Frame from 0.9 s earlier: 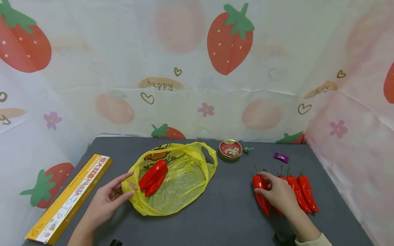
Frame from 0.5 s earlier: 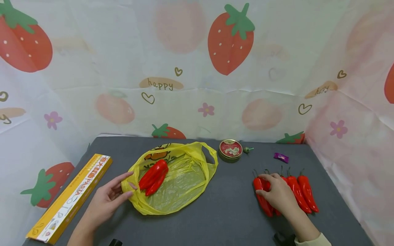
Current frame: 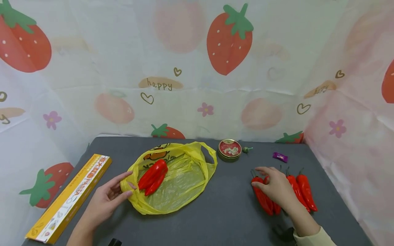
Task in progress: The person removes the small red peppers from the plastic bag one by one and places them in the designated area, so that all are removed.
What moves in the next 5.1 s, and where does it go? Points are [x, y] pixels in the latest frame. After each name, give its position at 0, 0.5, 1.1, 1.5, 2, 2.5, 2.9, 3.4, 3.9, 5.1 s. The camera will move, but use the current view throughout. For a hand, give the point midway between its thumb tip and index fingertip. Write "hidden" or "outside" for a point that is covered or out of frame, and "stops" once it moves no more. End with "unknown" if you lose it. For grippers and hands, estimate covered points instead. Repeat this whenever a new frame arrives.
small red pepper: [152, 174] [152, 174] [152, 174] [152, 174] [152, 174] [152, 174] [153, 170] [175, 169] [191, 174] [245, 193]
right hand: [246, 173] [223, 167] [190, 162] [173, 160] [162, 158] [158, 160] [161, 157] [177, 150] [191, 154] [235, 176]

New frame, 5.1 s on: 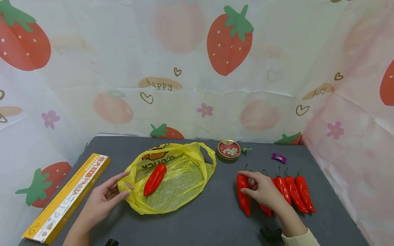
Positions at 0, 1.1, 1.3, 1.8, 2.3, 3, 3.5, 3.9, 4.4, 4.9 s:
small red pepper: [244, 193] [250, 198] stops
small red pepper: [155, 179] [155, 179] [155, 179] [155, 179] [155, 179] [155, 179] [154, 180] [155, 181] [164, 183] [181, 183]
right hand: [234, 176] [240, 179] [238, 175] [222, 166] [195, 161] [167, 159] [157, 163] [156, 164] [160, 166] [176, 166]

